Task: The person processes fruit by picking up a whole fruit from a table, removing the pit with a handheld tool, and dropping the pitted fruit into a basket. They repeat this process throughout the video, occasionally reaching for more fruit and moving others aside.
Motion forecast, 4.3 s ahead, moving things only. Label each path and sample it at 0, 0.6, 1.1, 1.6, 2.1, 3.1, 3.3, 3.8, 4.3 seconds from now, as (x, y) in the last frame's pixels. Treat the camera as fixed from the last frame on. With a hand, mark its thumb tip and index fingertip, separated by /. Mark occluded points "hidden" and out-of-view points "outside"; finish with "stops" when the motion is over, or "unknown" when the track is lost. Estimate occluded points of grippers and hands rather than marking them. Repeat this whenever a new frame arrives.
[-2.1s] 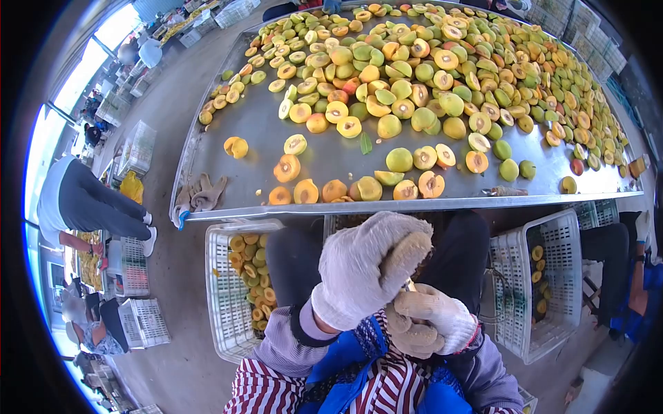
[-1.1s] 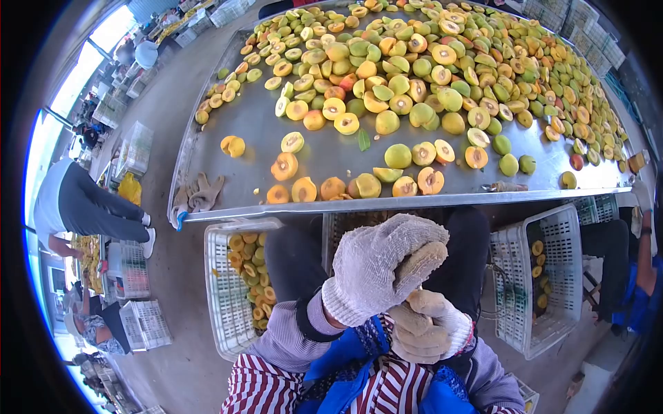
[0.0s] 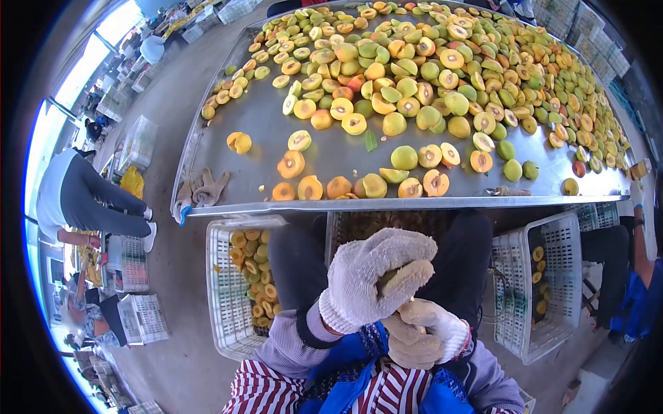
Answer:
wooden-handled pitting tool: (407, 303) (415, 301) (414, 284) (419, 280) (435, 269) (486, 225) (490, 226) (489, 230) (491, 222)
yellow-green peach half: (388, 278) (393, 278) (423, 265) (428, 259) (366, 233) hidden hidden hidden hidden
round green peach half: hidden hidden hidden hidden hidden hidden hidden (464, 99) (426, 171)
left hand: (421, 267)/(423, 250) (427, 270)/(435, 253) (429, 247)/(433, 242) (430, 221)/(445, 242) (350, 205)/(368, 207) (482, 170)/(489, 151) (442, 177)/(448, 156) (451, 104)/(445, 83) (406, 167)/(412, 144)
right hand: (405, 305)/(413, 332) (417, 307)/(421, 331) (414, 297)/(419, 321) (415, 309)/(410, 322) (424, 285)/(429, 298) (473, 227)/(470, 233) (476, 228)/(473, 237) (472, 231)/(469, 237) (474, 225)/(474, 231)

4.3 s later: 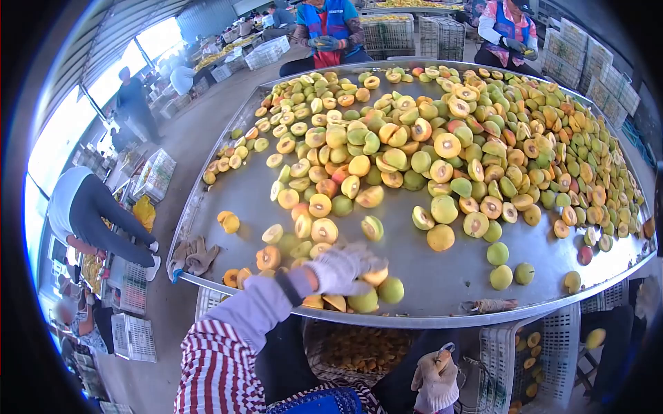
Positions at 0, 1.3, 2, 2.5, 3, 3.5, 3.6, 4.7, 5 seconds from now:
wooden-handled pitting tool: (444, 356) (404, 363) (305, 402) (335, 405) (322, 408) (320, 411) (320, 412) (336, 409) (335, 410)
orange peach half: hidden (248, 320) (277, 393) (298, 398) (291, 394) (282, 408) (286, 407) (313, 407) (307, 410)
left hand: (369, 285)/(382, 258) (248, 325)/(255, 299) (242, 377)/(294, 362) (287, 405)/(299, 356) (270, 384)/(302, 364) outside/(289, 368) (269, 412)/(291, 375) (292, 395)/(332, 378) (276, 406)/(319, 374)
right hand: (425, 357)/(422, 363) (391, 366)/(389, 361) (290, 410)/(308, 407) (312, 412)/(319, 405) outside/(320, 409) outside/(315, 411) outside/(309, 413) outside/(327, 410) outside/(333, 411)

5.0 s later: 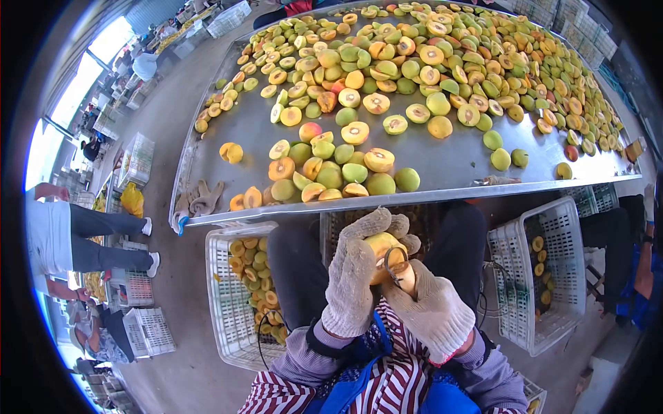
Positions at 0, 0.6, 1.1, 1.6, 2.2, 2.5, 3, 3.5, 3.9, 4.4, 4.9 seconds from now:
wooden-handled pitting tool: (401, 271) (403, 281) (426, 288) (427, 284) (418, 297) (399, 306) (373, 274) (384, 277) (354, 265) (370, 239) (385, 223)
orange peach half: (383, 256) (400, 254) (422, 255) (426, 252) (426, 280) (392, 249) hidden hidden hidden hidden hidden
left hand: (354, 247)/(381, 215) (391, 241)/(401, 224) (433, 259)/(433, 232) (435, 262)/(441, 230) (418, 266)/(446, 261) (362, 210)/(406, 215) (265, 260)/(256, 237) (363, 267)/(372, 239) (337, 252)/(341, 238) (354, 168)/(346, 151) (362, 139)/(357, 127)
right hand: (387, 288)/(398, 275) (381, 295)/(384, 303) (396, 303)/(404, 314) (404, 300)/(411, 313) (412, 318)/(398, 321) (399, 320)/(384, 329) (358, 294)/(368, 301) (362, 294)/(367, 290) (350, 274)/(362, 258) (371, 258)/(379, 251) (385, 237)/(383, 231)

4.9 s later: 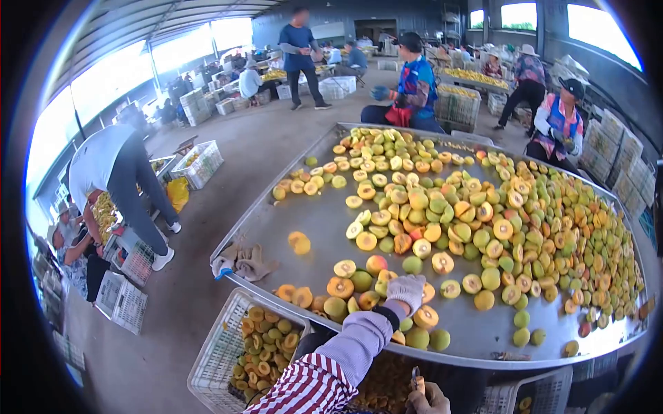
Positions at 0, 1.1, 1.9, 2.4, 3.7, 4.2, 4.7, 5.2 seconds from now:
wooden-handled pitting tool: (417, 381) (399, 390) (410, 402) (412, 405) hidden hidden hidden outside
yellow-orange peach half: hidden (392, 366) (415, 383) (422, 386) hidden hidden hidden (385, 402)
left hand: (420, 294)/(420, 280) (373, 345)/(400, 340) (415, 380)/(425, 365) (425, 382)/(431, 371) (418, 391)/(418, 378) unknown
right hand: (414, 391)/(412, 384) (385, 405)/(403, 393) (391, 410)/(400, 407) (391, 412)/(393, 405) outside unknown

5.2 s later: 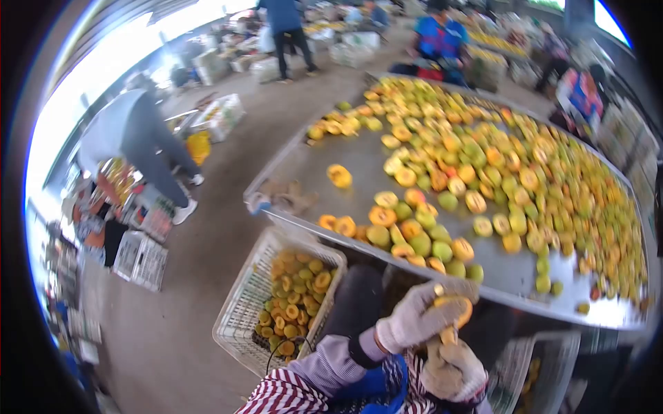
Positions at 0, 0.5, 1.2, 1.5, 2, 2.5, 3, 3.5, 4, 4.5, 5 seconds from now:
wooden-handled pitting tool: (449, 334) (461, 343) (452, 340) (454, 326) (469, 321) (472, 320) (457, 320) (463, 332) (470, 351) (457, 357) (444, 333)
yellow-orange peach half: (453, 309) (473, 321) (384, 279) hidden hidden hidden hidden hidden hidden hidden hidden
green peach half: (482, 226) (482, 226) (482, 226) (482, 226) (482, 226) (482, 292) (455, 300) (471, 314) (474, 317) (478, 319) hidden
left hand: (457, 308)/(470, 295) (473, 319)/(474, 297) (383, 262)/(387, 257) (431, 257)/(433, 242) (488, 225)/(485, 216) (483, 300)/(492, 279) (454, 271)/(469, 277) (470, 295)/(475, 295) (501, 319)/(494, 324) (471, 276)/(497, 298) (393, 261)/(391, 249)
right hand: (446, 346)/(444, 361) (451, 355)/(443, 364) (438, 351)/(439, 358) (446, 334)/(445, 338) (463, 325)/(458, 329) (463, 322)/(460, 321) (445, 332)/(454, 327) (447, 341)/(449, 334) (457, 356)/(452, 366) (448, 352)/(444, 363) (434, 344)/(433, 351)

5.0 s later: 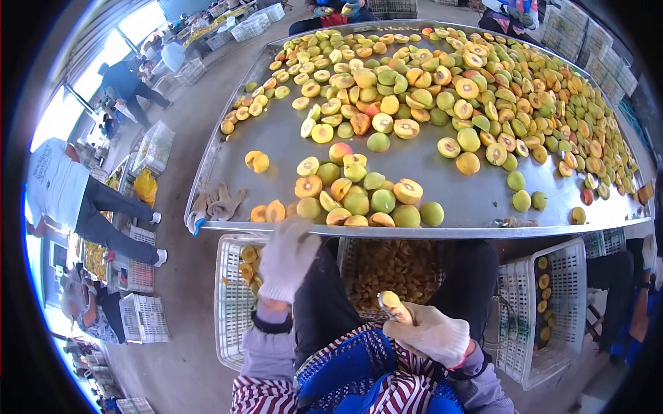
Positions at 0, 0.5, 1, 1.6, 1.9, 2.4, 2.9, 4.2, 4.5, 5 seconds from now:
wooden-handled pitting tool: (396, 309) (403, 296) (392, 290) (394, 284) (398, 280) (389, 268) (389, 276) (415, 296) (420, 301) hidden
pale yellow peach half: (308, 167) (308, 167) (308, 167) (308, 169) (309, 170) (352, 219) (367, 256) (412, 272) hidden hidden
left hand: (314, 240)/(308, 227) (340, 186)/(336, 169) (343, 204)/(336, 176) (316, 148)/(312, 138) (316, 171)/(305, 161) (356, 224)/(351, 208) (339, 229)/(375, 221) (402, 279)/(418, 250) (423, 274)/(431, 251) (435, 288)/(442, 247)
right hand: (384, 328)/(391, 332) (391, 311)/(397, 312) (382, 303)/(393, 304) (383, 295)/(392, 295) (388, 294)/(397, 296) (380, 284)/(395, 279) (373, 294)/(386, 288) (396, 315)/(399, 328) (402, 323)/(407, 335) (407, 311)/(410, 327)

